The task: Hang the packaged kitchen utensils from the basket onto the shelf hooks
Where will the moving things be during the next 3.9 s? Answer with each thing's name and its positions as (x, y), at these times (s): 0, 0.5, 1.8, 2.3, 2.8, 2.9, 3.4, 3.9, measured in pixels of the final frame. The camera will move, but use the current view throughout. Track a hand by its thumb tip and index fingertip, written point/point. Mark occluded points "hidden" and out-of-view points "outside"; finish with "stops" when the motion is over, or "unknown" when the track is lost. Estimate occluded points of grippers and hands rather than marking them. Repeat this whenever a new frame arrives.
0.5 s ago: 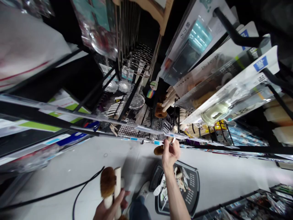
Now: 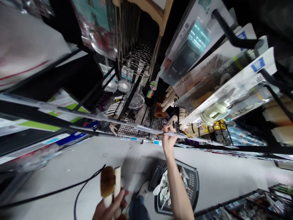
wooden-handled brown pot brush: (168, 124) (164, 110) stops
wooden-handled brown pot brush: (118, 194) (123, 196) (170, 141) (170, 126) (166, 116) stops
wooden-handled brown pot brush: (108, 199) (115, 193) (115, 192) (120, 188) (134, 169) (137, 164) (162, 145) (169, 129)
left hand: (125, 188)/(125, 192) (128, 181)/(132, 172) (131, 178)/(127, 179) (132, 175)/(131, 179) (126, 158)/(129, 161) (128, 156)/(132, 159) (157, 151)/(159, 152) (166, 140)/(169, 128)
right hand: (166, 125)/(163, 130) (158, 131)/(158, 131) (170, 137)/(169, 139) (168, 123)/(165, 121) unknown

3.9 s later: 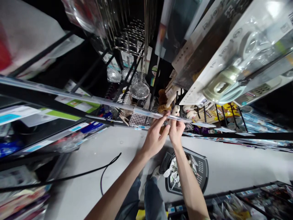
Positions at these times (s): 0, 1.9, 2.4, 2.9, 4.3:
bunch of packaged rainbow brushes: hidden (187, 200) (180, 198) (176, 194) (174, 188)
left hand: (169, 124)/(172, 112) (187, 200)/(185, 203) (180, 199)/(179, 201) (180, 184)/(176, 189) (177, 198)/(178, 199)
right hand: (174, 114)/(168, 115) (190, 184)/(185, 185) (185, 184)/(185, 181) (175, 180)/(174, 181) (180, 182)/(178, 185)

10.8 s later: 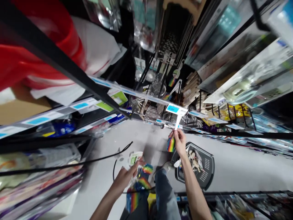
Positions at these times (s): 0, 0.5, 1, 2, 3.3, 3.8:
bunch of packaged rainbow brushes: (139, 175) (139, 173) (140, 170) (147, 167) (151, 170) (150, 169)
packaged rainbow brush: (174, 133) (172, 121) (169, 86) (169, 86) hidden hidden
packaged rainbow brush: hidden hidden hidden (153, 164) (170, 118) (172, 119)
right hand: (175, 131)/(172, 131) (173, 117)/(169, 120) (170, 108)/(168, 109) (144, 164)/(146, 163) (175, 113)/(174, 114) (176, 107)/(175, 105)

